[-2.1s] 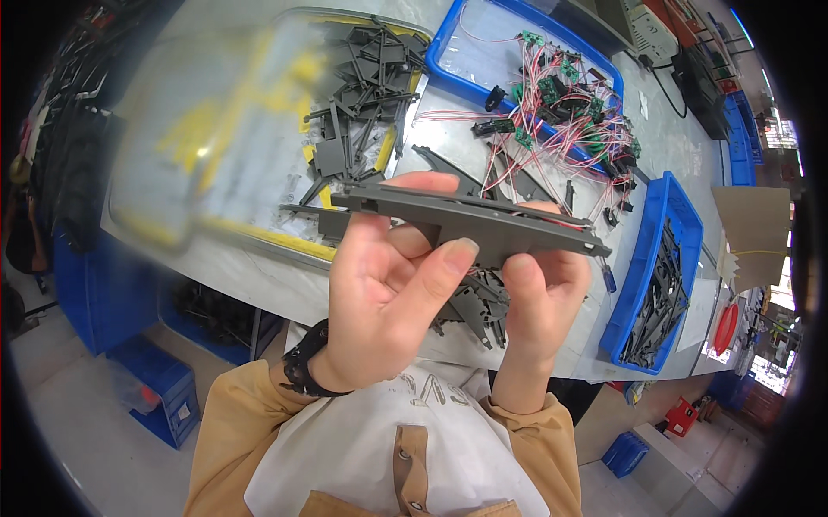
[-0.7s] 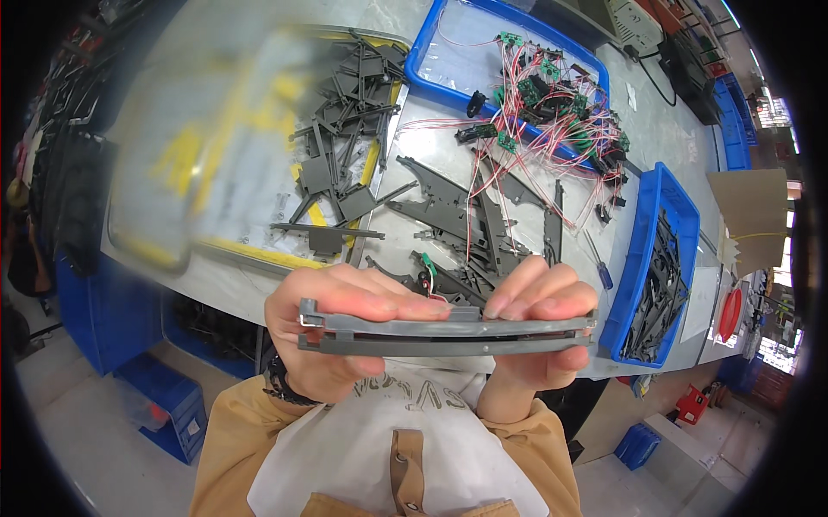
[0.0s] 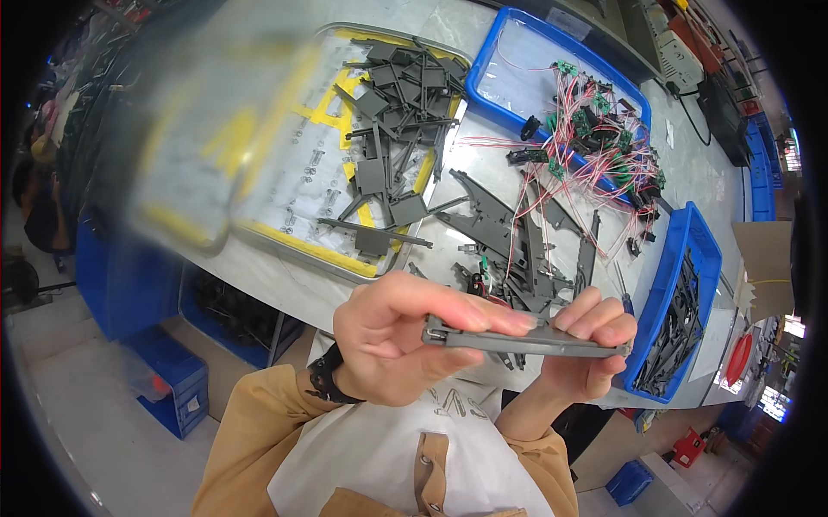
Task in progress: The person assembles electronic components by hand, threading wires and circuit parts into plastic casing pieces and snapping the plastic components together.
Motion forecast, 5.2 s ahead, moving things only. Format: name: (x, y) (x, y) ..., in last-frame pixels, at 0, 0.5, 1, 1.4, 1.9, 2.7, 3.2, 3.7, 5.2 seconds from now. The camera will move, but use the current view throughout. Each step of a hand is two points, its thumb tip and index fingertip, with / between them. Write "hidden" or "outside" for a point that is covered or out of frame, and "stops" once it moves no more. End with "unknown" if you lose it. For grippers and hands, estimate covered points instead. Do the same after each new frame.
long gray plastic casing assembly: (524, 341) (524, 336) (545, 359) (495, 362) (149, 135) hidden hidden hidden hidden
gray plastic strip with square tab: (373, 239) (373, 239) (373, 239) (373, 239) (373, 239) (373, 239) (373, 239) (348, 282) (304, 281)
left hand: (474, 364)/(465, 321) (465, 355)/(473, 315) (499, 375)/(508, 335) (440, 397)/(444, 345) (132, 147)/(147, 150) (388, 189)/(361, 159) (315, 195)/(327, 177) (334, 258)/(350, 274) (332, 268)/(343, 247)
right hand: (617, 380)/(597, 337) (628, 373)/(595, 331) (661, 382)/(612, 355) (651, 399)/(581, 324) unknown

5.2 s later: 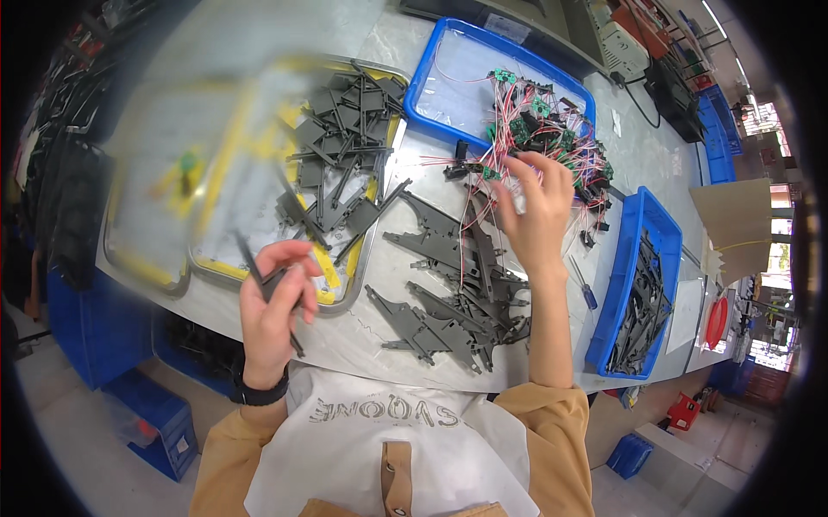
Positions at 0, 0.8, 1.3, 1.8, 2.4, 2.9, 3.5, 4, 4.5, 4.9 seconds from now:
gray plastic strip with square tab: (272, 287) (506, 128) (503, 125) (499, 131) (477, 184) (386, 194) (348, 159) (358, 119) (331, 266) (334, 334)
green circuit board with red and white wires: hidden hidden (501, 138) (503, 146) (496, 187) (412, 199) (380, 157) (385, 120) (407, 264) (394, 353)
left hand: (297, 266)/(305, 246) (500, 156)/(481, 142) (492, 151)/(483, 139) (493, 153)/(488, 141) (467, 186)/(477, 167) (398, 205)/(396, 192) (363, 163)/(356, 153) (375, 124)/(363, 117) (382, 273)/(378, 256) (392, 360)/(381, 338)
right hand: (501, 184)/(510, 167) (518, 195)/(511, 164) (510, 144)/(512, 134) (520, 142)/(517, 136) (519, 143)/(519, 135) (491, 173)/(477, 160) (483, 171)/(487, 162) (490, 180)/(495, 176) (501, 265)/(519, 171) (431, 396)/(423, 367)

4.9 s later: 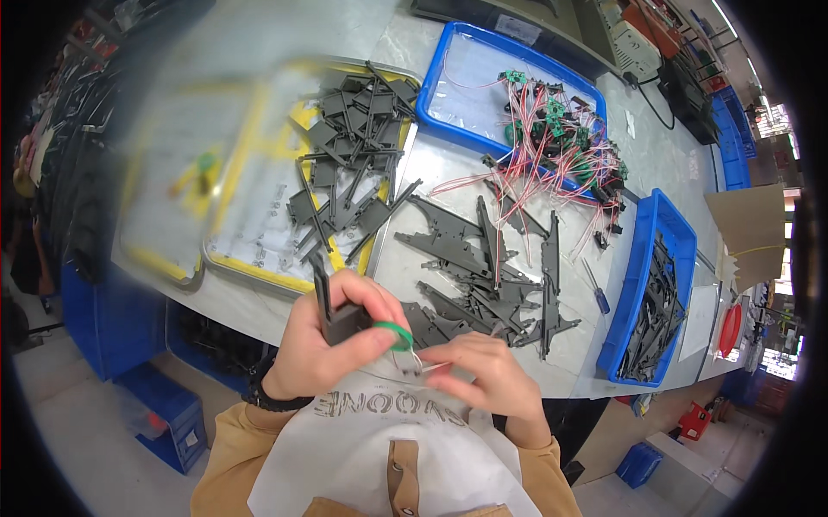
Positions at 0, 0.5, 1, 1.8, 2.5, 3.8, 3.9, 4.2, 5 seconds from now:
gray plastic strip with square tab: (339, 319) (408, 370) (397, 337) (408, 330) (399, 342) (434, 328) (450, 325) (457, 351) (455, 357)
green circuit board with red and white wires: (395, 336) (471, 333) (431, 315) (448, 320) (456, 342) (466, 365) (474, 360) (477, 369) (478, 367)
left hand: (390, 339)/(379, 317) (436, 368)/(441, 341) (430, 355)/(429, 349) (436, 341)/(439, 335) (429, 344)/(431, 329) (438, 358)/(450, 308) (454, 353)/(467, 298) (448, 375)/(472, 325) (473, 387)/(478, 335)
right hand: (433, 383)/(425, 354) (457, 360)/(462, 354) (457, 348)/(455, 323) (459, 311)/(451, 300) (499, 321)/(466, 319) (478, 362)/(477, 359) (477, 358)/(478, 356) (478, 365)/(475, 362) (470, 354)/(471, 352)

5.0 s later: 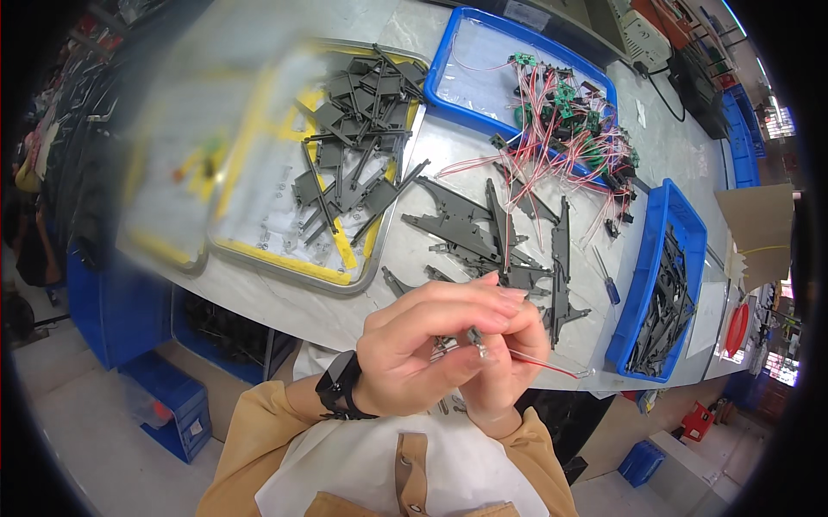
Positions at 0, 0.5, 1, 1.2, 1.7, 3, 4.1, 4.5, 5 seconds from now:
gray plastic strip with square tab: (466, 337) (448, 315) (429, 300) (435, 286) (444, 259) (448, 244) (458, 295) (470, 325) (456, 328)
green circuit board with red and white wires: (489, 350) (496, 344) (482, 334) (483, 330) (490, 319) (486, 293) (492, 331) (536, 324) (533, 319)
left hand: (485, 370)/(490, 314) (465, 332)/(468, 292) (454, 311)/(456, 281) (457, 293)/(454, 271) (420, 256)/(460, 243) (441, 239)/(455, 199) (453, 288)/(473, 226) (468, 331)/(484, 250) (450, 340)/(477, 248)
right hand: (481, 336)/(482, 334) (471, 324)/(476, 324) (455, 307)/(464, 314) (456, 301)/(467, 312) (446, 276)/(459, 290) (451, 256)/(462, 257) (492, 330)/(476, 300) (516, 350)/(490, 338) (502, 354)/(481, 344)

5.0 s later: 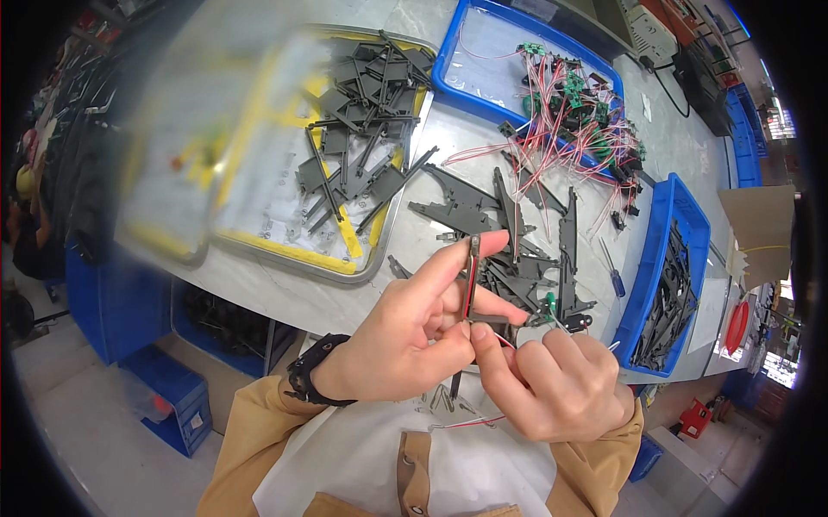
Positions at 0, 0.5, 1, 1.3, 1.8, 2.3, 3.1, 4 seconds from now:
gray plastic strip with square tab: (468, 317) (468, 281) (466, 280) (484, 288) (483, 281) (470, 286) (470, 307) (471, 303)
green circuit board with red and white wires: (546, 308) (495, 317) (493, 286) (491, 291) (478, 298) (484, 319) stops
left hand: (462, 330)/(489, 235) (476, 311)/(501, 254) (446, 287)/(457, 275) (463, 311)/(469, 280) (449, 313)/(471, 273) (456, 301)/(464, 260) (487, 322)/(500, 260) (494, 333)/(495, 259)
right hand: (514, 343)/(493, 333) (506, 304)/(489, 271) (510, 307)/(507, 289) (469, 357)/(517, 281) (493, 290)/(506, 288) (503, 306)/(497, 315) (507, 302)/(495, 322) (501, 296)/(499, 321)

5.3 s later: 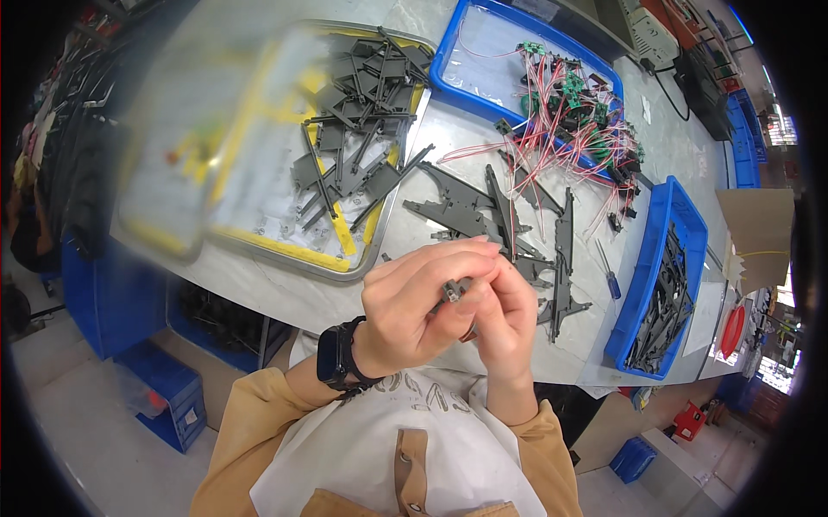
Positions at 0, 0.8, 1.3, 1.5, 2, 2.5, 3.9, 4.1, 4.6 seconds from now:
gray plastic strip with square tab: (457, 290) (440, 256) (434, 257) (428, 255) (448, 251) (454, 254) (453, 252) (459, 246) (465, 251)
green circuit board with red and white wires: (468, 330) (478, 278) (457, 274) (449, 274) (452, 274) (445, 266) (445, 260) (451, 253) (460, 257)
left hand: (483, 288)/(479, 258) (440, 264)/(453, 274) (441, 252)/(452, 253) (430, 239)/(454, 248) (420, 239)/(448, 227) (399, 247)/(441, 232) (457, 261)/(477, 238) (448, 249)/(467, 232) (446, 245)/(462, 212)
right hand: (480, 276)/(463, 292) (446, 301)/(460, 300) (460, 275)/(471, 280) (454, 280)/(462, 287) (459, 252)/(469, 261) (467, 254)/(477, 263) (465, 257)/(473, 263) (460, 255)/(470, 259) (465, 261)/(477, 264)

